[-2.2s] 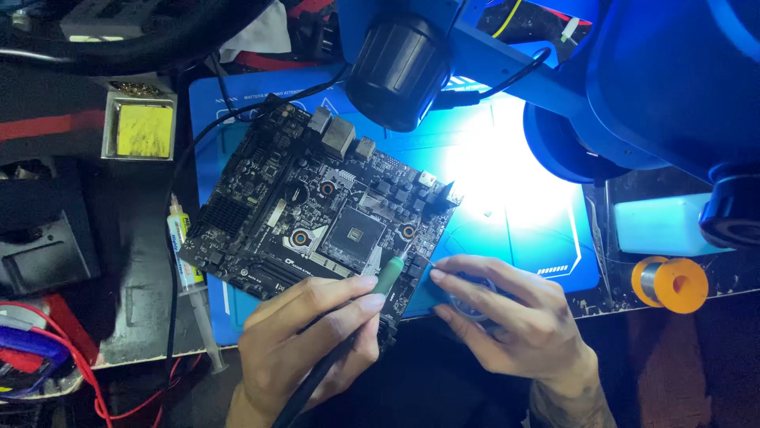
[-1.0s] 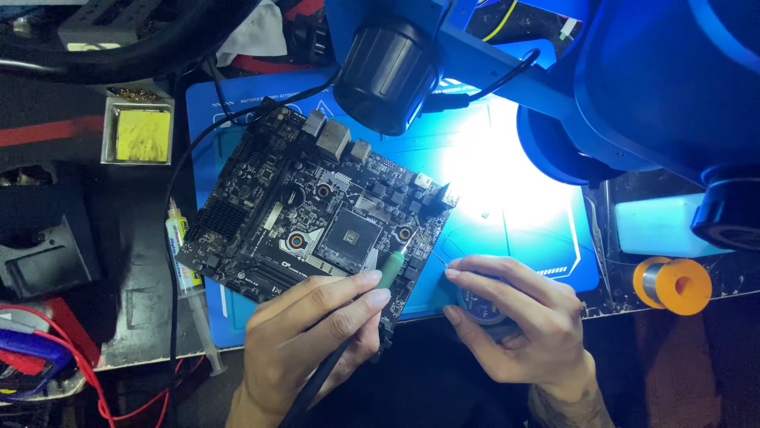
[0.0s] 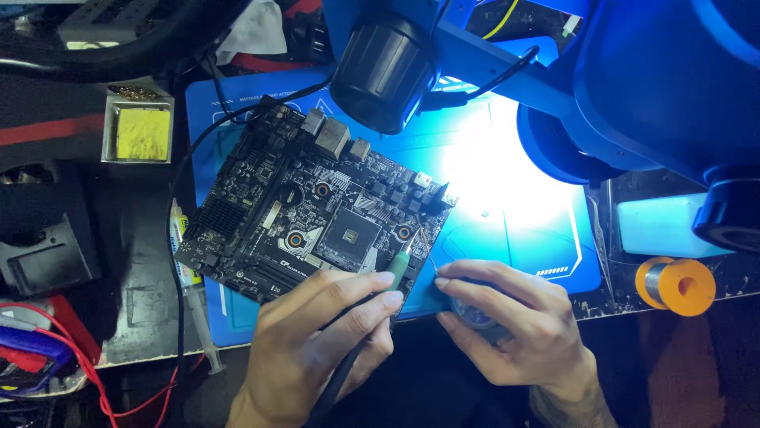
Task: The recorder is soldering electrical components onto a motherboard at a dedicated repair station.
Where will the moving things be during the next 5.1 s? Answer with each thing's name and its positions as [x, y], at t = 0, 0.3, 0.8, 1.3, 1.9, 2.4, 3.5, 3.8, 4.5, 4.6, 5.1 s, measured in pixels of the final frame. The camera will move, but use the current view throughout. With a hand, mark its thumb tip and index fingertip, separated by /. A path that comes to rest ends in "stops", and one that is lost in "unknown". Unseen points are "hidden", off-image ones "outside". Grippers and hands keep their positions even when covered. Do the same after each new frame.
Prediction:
right hand: [444, 315]/[443, 283] [446, 311]/[446, 277] [439, 312]/[442, 281] [442, 304]/[442, 280] [455, 311]/[440, 288] [454, 313]/[439, 292] [452, 307]/[447, 295] stops

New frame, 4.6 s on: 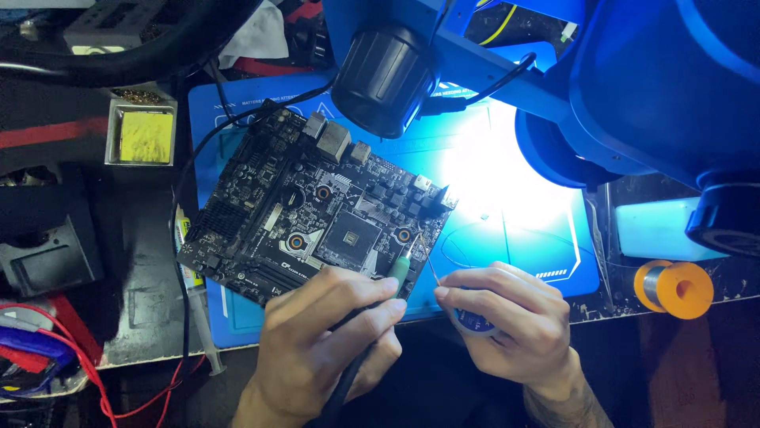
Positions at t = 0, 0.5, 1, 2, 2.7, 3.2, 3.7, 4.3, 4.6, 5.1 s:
soldering iron with green grip: [360, 354] [357, 354] [355, 358] [353, 355] [358, 357] [352, 359] [306, 319] [334, 325] [337, 331] [341, 339]
left hand: [395, 331]/[398, 305] [390, 327]/[395, 304] [390, 330]/[396, 306] [389, 328]/[391, 304] [392, 329]/[395, 306] [388, 328]/[392, 310] [344, 313]/[363, 266] [370, 312]/[365, 285] [372, 314]/[373, 292] [376, 334]/[379, 295]

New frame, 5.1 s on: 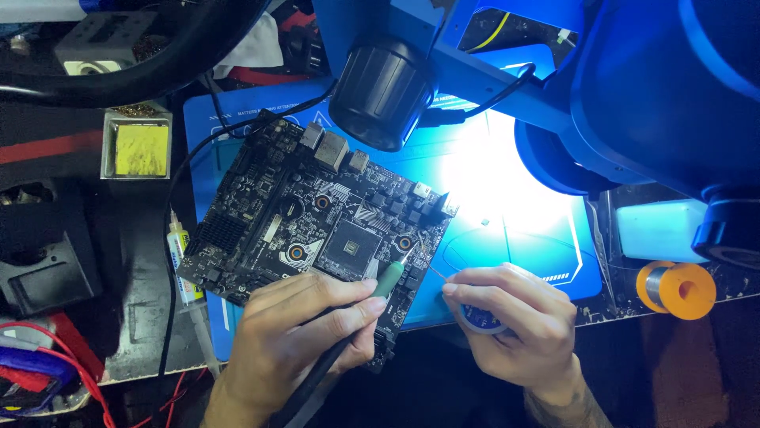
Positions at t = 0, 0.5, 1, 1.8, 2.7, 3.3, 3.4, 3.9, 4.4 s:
blue and white desoldering wick spool: [482, 314] [499, 313] [491, 322] [490, 329] [488, 322] [485, 326] [490, 334] [471, 299] [478, 303]
left hand: [377, 341]/[379, 302] [382, 343]/[380, 300] [383, 342]/[382, 302] [380, 346]/[382, 303] [368, 325]/[368, 303] [372, 322]/[373, 304] [373, 327]/[370, 305] [374, 322]/[374, 301] [381, 325]/[379, 301]
right hand: [450, 295]/[451, 287] [458, 291]/[465, 284] [458, 304]/[461, 297] [455, 310]/[458, 304] [449, 295]/[459, 288] [454, 302]/[453, 296] [461, 312]/[456, 300] [459, 297]/[442, 271] [447, 301]/[441, 285]

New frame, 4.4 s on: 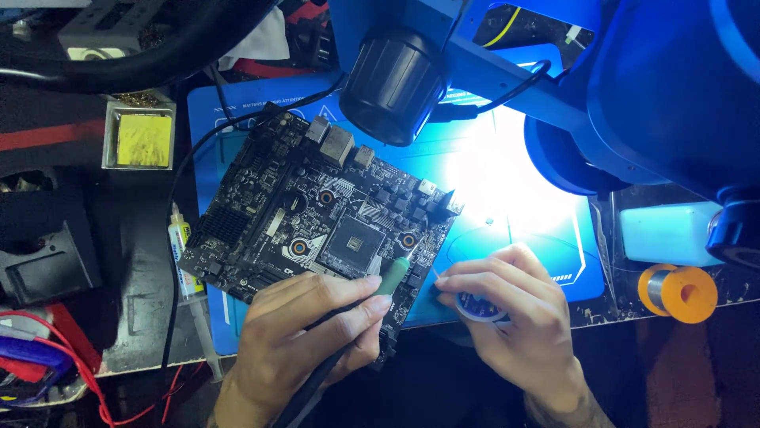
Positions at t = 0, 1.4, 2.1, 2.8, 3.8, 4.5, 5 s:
blue and white desoldering wick spool: [481, 302] [484, 302] [484, 302] [481, 305] [478, 309] [485, 311] [489, 318]
right hand: [450, 300]/[444, 283] [447, 304]/[448, 286] [444, 303]/[447, 286] [442, 307]/[444, 287] [439, 312]/[441, 293] [443, 305]/[446, 291] [450, 310]/[448, 299]

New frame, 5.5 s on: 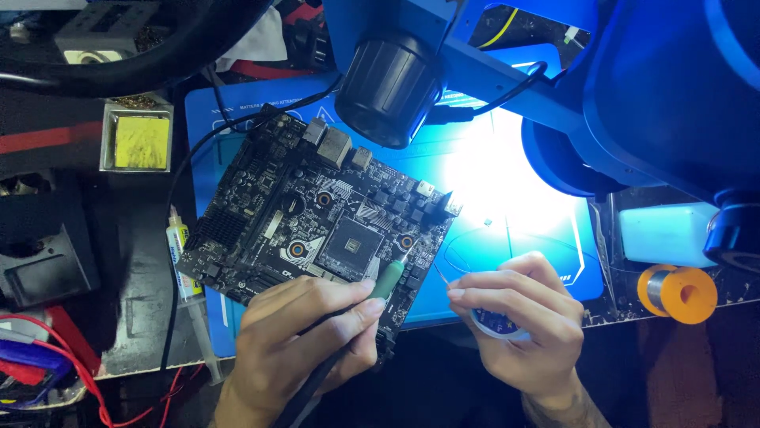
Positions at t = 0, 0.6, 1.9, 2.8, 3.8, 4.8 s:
blue and white desoldering wick spool: [498, 320] [489, 317] stops
left hand: [375, 323]/[375, 303] [390, 331]/[385, 308] [375, 323]/[376, 302] [380, 324]/[385, 301] stops

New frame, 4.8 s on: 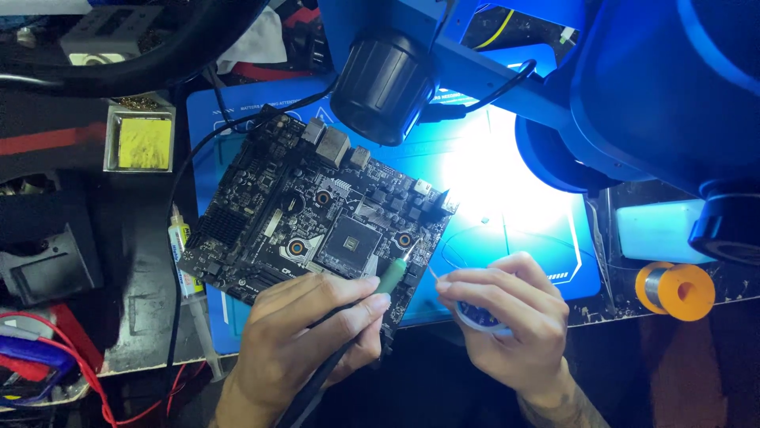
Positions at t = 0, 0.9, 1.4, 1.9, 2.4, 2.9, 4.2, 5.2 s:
blue and white desoldering wick spool: [481, 311] [482, 311] [484, 295] [480, 294] [478, 293] [479, 296] [493, 291] [494, 294]
left hand: [381, 323]/[383, 298] [366, 332]/[370, 296] [378, 327]/[374, 301] [383, 328]/[379, 303] [379, 323]/[383, 302] [374, 318]/[379, 298] [376, 317]/[378, 298] [380, 325]/[378, 300]
right hand: [444, 299]/[444, 286] [444, 298]/[444, 285] [452, 295]/[447, 279] [449, 296]/[443, 282] [445, 295]/[439, 281] [447, 295]/[441, 279] [454, 276]/[456, 264] [454, 279]/[458, 269]

